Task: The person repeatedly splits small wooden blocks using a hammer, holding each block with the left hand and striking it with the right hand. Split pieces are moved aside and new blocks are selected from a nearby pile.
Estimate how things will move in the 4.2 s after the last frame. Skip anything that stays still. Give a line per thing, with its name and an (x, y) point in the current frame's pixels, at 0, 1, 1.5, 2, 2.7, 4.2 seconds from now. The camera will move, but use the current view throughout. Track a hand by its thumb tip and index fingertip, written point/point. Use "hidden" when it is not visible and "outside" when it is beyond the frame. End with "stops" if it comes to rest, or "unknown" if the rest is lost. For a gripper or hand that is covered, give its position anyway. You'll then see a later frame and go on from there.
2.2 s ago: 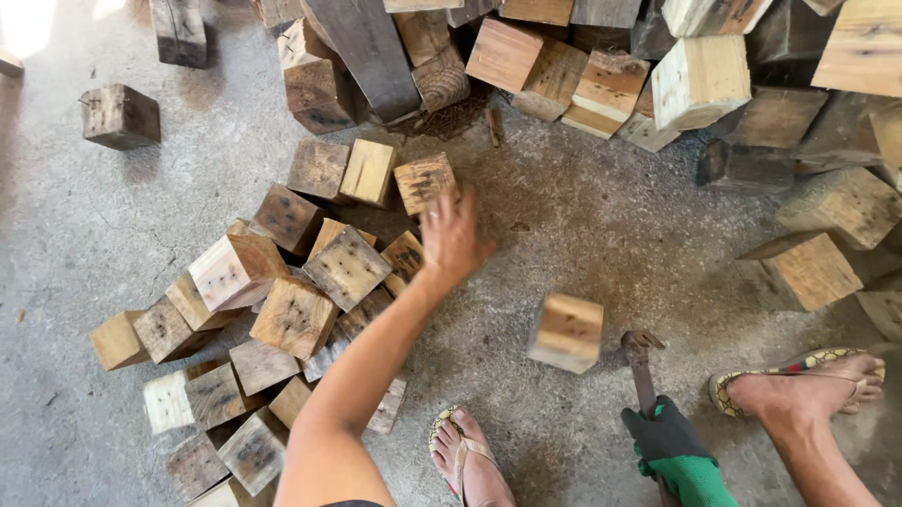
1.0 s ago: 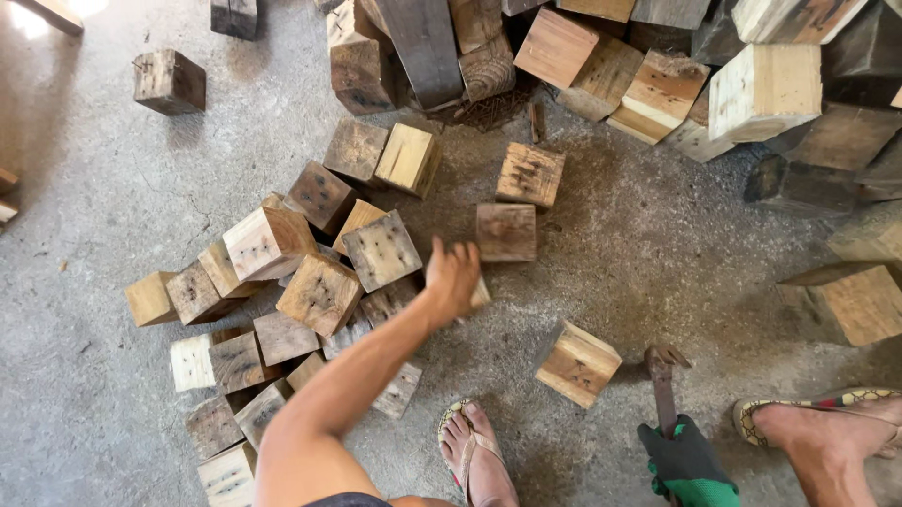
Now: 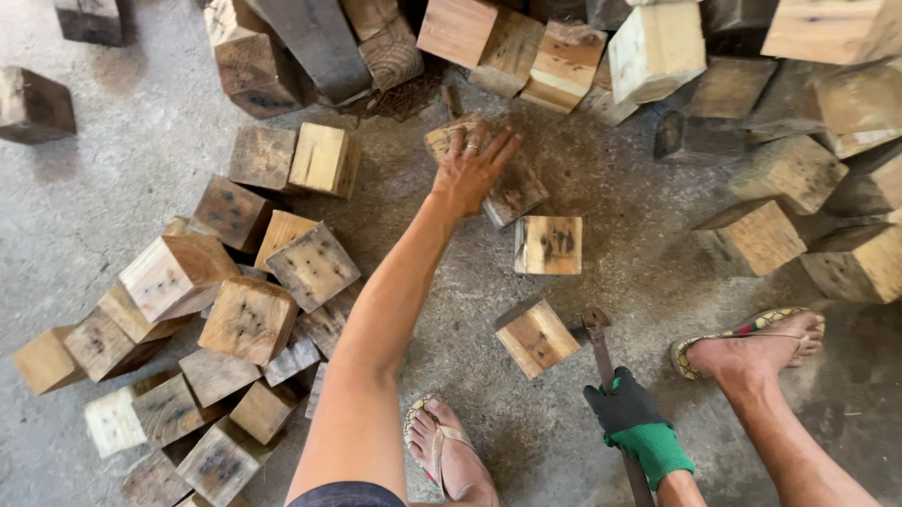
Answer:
rusty claw hammer: (606, 369) (608, 375) (608, 381) (604, 377) (603, 377) (664, 322)
tan striped wooden block: (536, 337) (536, 337) (552, 339) (550, 287) (541, 253) (521, 261)
tan wooden block with dark streaks: (455, 141) (439, 182) stops
weathered gray-brown wooden block: (513, 192) (474, 260) (454, 253) stops
left hand: (483, 184)/(520, 131) (475, 305)/(451, 233) (541, 399)/(526, 303) (493, 261)/(529, 264) (508, 285)/(496, 213) (518, 304)/(507, 215)
right hand: (585, 389)/(609, 394) (584, 390)/(606, 397) (583, 392)/(605, 398) (581, 390)/(603, 397) (580, 391)/(600, 398) (651, 350)/(606, 352)

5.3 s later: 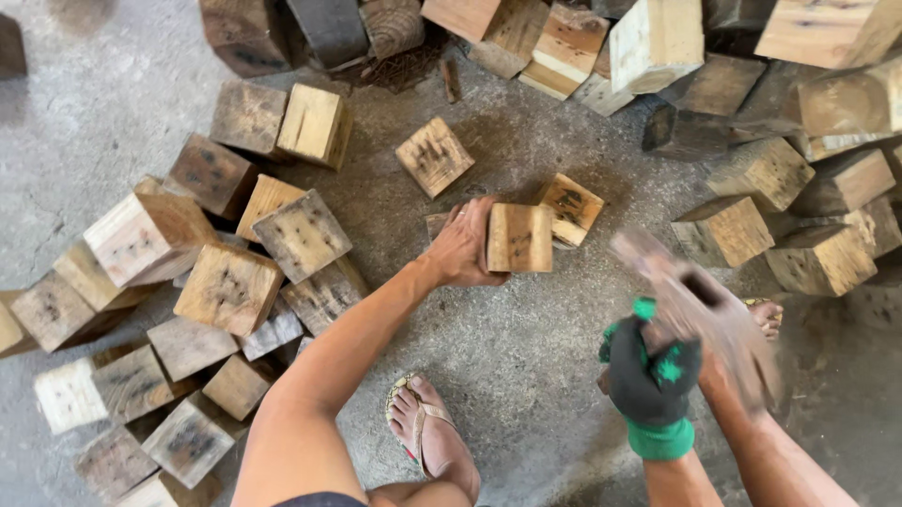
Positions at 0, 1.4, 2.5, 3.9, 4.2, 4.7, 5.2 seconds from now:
rusty claw hammer: (679, 313) (562, 282) (561, 265) (778, 331) (591, 277) (573, 278) (574, 268)
right hand: (674, 332)/(640, 315) (566, 314)/(581, 304) (564, 292)/(580, 289) (632, 308)/(621, 306) (582, 314)/(596, 311) (563, 314)/(574, 313) (561, 286)/(576, 288)

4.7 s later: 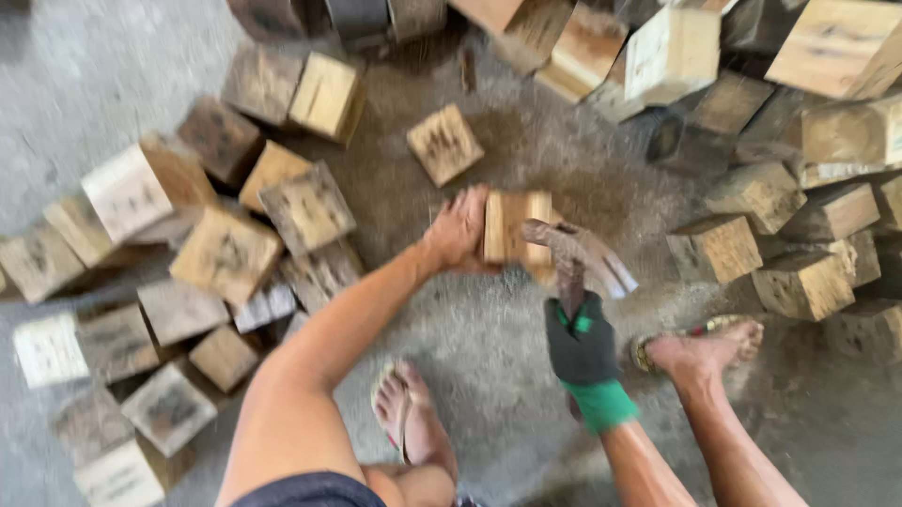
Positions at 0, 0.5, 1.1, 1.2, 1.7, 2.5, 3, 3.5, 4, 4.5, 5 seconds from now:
rusty claw hammer: (569, 279) (571, 270) (559, 362) (561, 327) (588, 363) (620, 340) (611, 316) (586, 315) (679, 391) (847, 459) (807, 340)
tan striped wooden block: (516, 228) (518, 218) (526, 229) (521, 231) (537, 277) (527, 274) (534, 271) (529, 272) (530, 273) stops
left hand: (500, 283)/(499, 192) (505, 270)/(501, 181) (526, 241)/(496, 184) (510, 210)/(517, 230) (507, 278)/(489, 272) (485, 292)/(523, 233) (499, 313)/(521, 240) (497, 309)/(524, 236) (500, 312)/(522, 237) (497, 312)/(521, 236) (505, 310)/(525, 233)
right hand: (556, 313)/(567, 313) (556, 286)/(571, 289) (585, 346)/(584, 359) (558, 326)/(561, 338) (570, 354)/(566, 366) (591, 354)/(594, 356) (593, 328)/(605, 339) (578, 336)/(593, 335) (587, 347)/(589, 342) (686, 363)/(685, 363) (693, 362)/(694, 362)

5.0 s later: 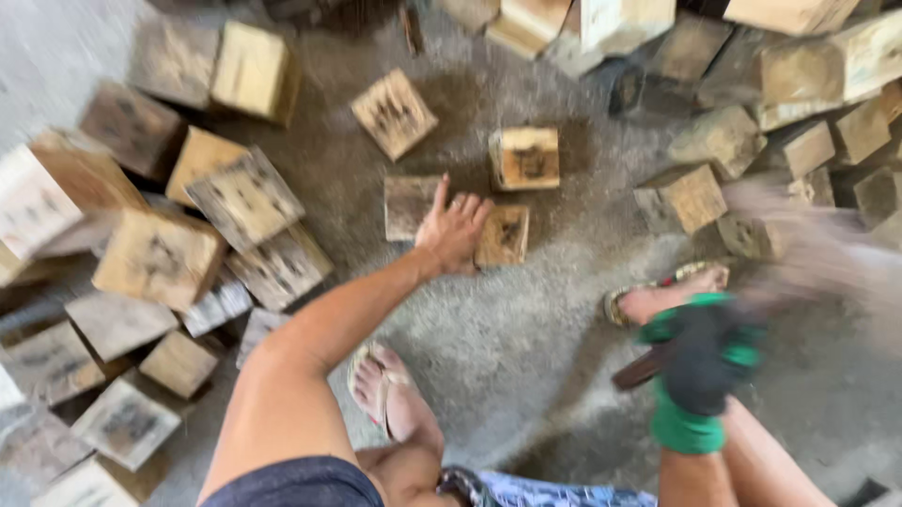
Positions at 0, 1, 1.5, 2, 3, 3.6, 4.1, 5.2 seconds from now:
rusty claw hammer: (768, 282) (553, 287) (576, 288) (739, 359) (573, 320) (556, 313) (548, 307) (549, 306)
tan striped wooden block: (502, 235) (505, 227) (501, 238) (500, 236) (185, 54) (211, 83) stops
pale cream wooden block: (626, 21) (626, 21) (626, 21) (626, 21) (626, 21) (626, 21) outside (329, 182)
left hand: (476, 281)/(489, 199) (477, 279)/(482, 198) (471, 281)/(486, 201) (472, 278)/(485, 198) (262, 142)/(220, 19) (530, 202)/(548, 134) (644, 68)/outside (374, 146)/(374, 116)
right hand: (661, 314)/(662, 314) (537, 294)/(547, 297) (547, 308)/(555, 309) (594, 324)/(586, 331) (555, 334)/(562, 345) (542, 330)/(553, 340) (589, 294)/(600, 303) (531, 325)/(546, 332)

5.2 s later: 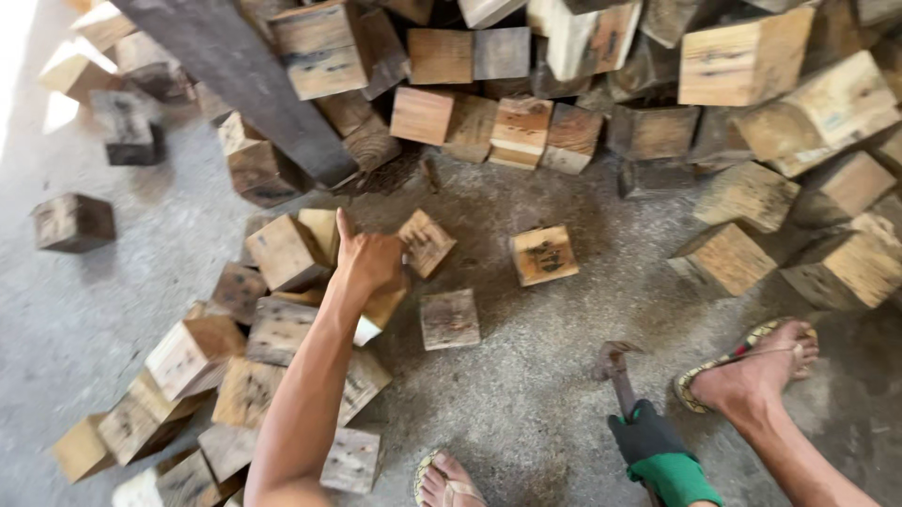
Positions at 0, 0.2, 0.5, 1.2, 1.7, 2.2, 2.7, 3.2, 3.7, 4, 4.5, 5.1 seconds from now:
rusty claw hammer: (624, 392) (614, 391) (615, 393) (615, 392) (627, 401) (637, 410) (642, 409) (563, 386) (583, 387) (615, 389) (704, 442) (751, 502)
pale cream wooden block: (378, 310) (382, 286) stops
dark brown wooden block with pale edge: (658, 132) (658, 132) (658, 132) (627, 253) (539, 358) (533, 347) (544, 336) (541, 340) (537, 337) (543, 322) (552, 320) (554, 320)
left hand: (414, 272)/(413, 247) (470, 244)/(466, 213) (620, 179)/(611, 124) (570, 280)/(610, 263) (515, 403)/(524, 350) (509, 379)/(543, 312) (537, 360)/(543, 295) (535, 357)/(522, 298) (530, 361)/(518, 297) (540, 362)/(515, 293) (540, 363)/(522, 293) (538, 362)/(527, 295)
right hand: (607, 416)/(628, 423) (603, 422)/(626, 425) (614, 409)/(636, 411) (603, 408)/(621, 413) (607, 424)/(630, 434) (615, 429)/(632, 438) (609, 420)/(613, 419) (547, 392)/(550, 398) (560, 387)/(562, 397) (589, 394)/(590, 403) (640, 446)/(644, 440) (624, 416)/(616, 426)

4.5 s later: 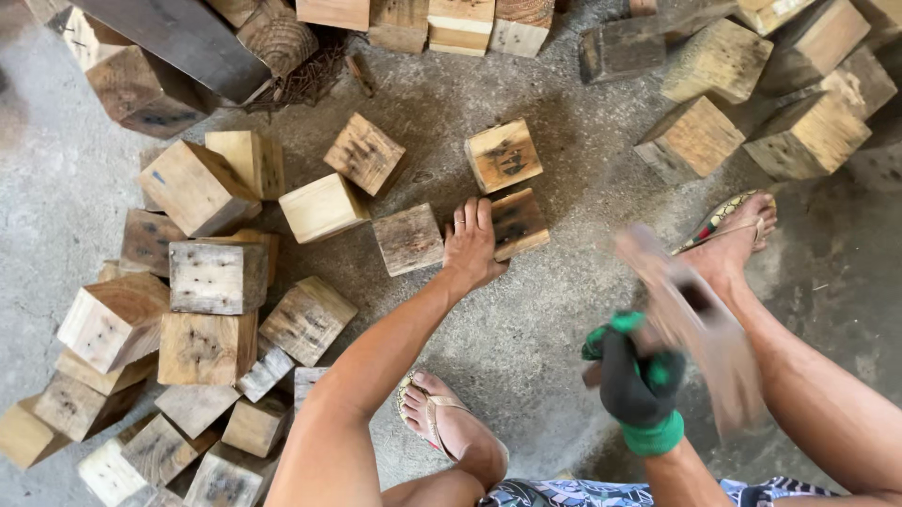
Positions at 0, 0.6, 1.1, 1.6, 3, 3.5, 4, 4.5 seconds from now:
rusty claw hammer: (674, 321) (714, 368) (679, 348) (589, 277) (709, 276) (757, 337) (750, 325) (649, 263)
left hand: (507, 269)/(483, 200) (506, 269)/(487, 202) (506, 267)/(488, 200) (510, 266)/(491, 200) (490, 277)/(482, 200) stops
right hand: (612, 335)/(616, 328) (595, 309)/(588, 319) (573, 297)/(575, 299) (560, 285)/(576, 284) (611, 295)/(619, 307) (608, 293)/(610, 300) (583, 283)/(591, 279) (564, 275)/(574, 269)

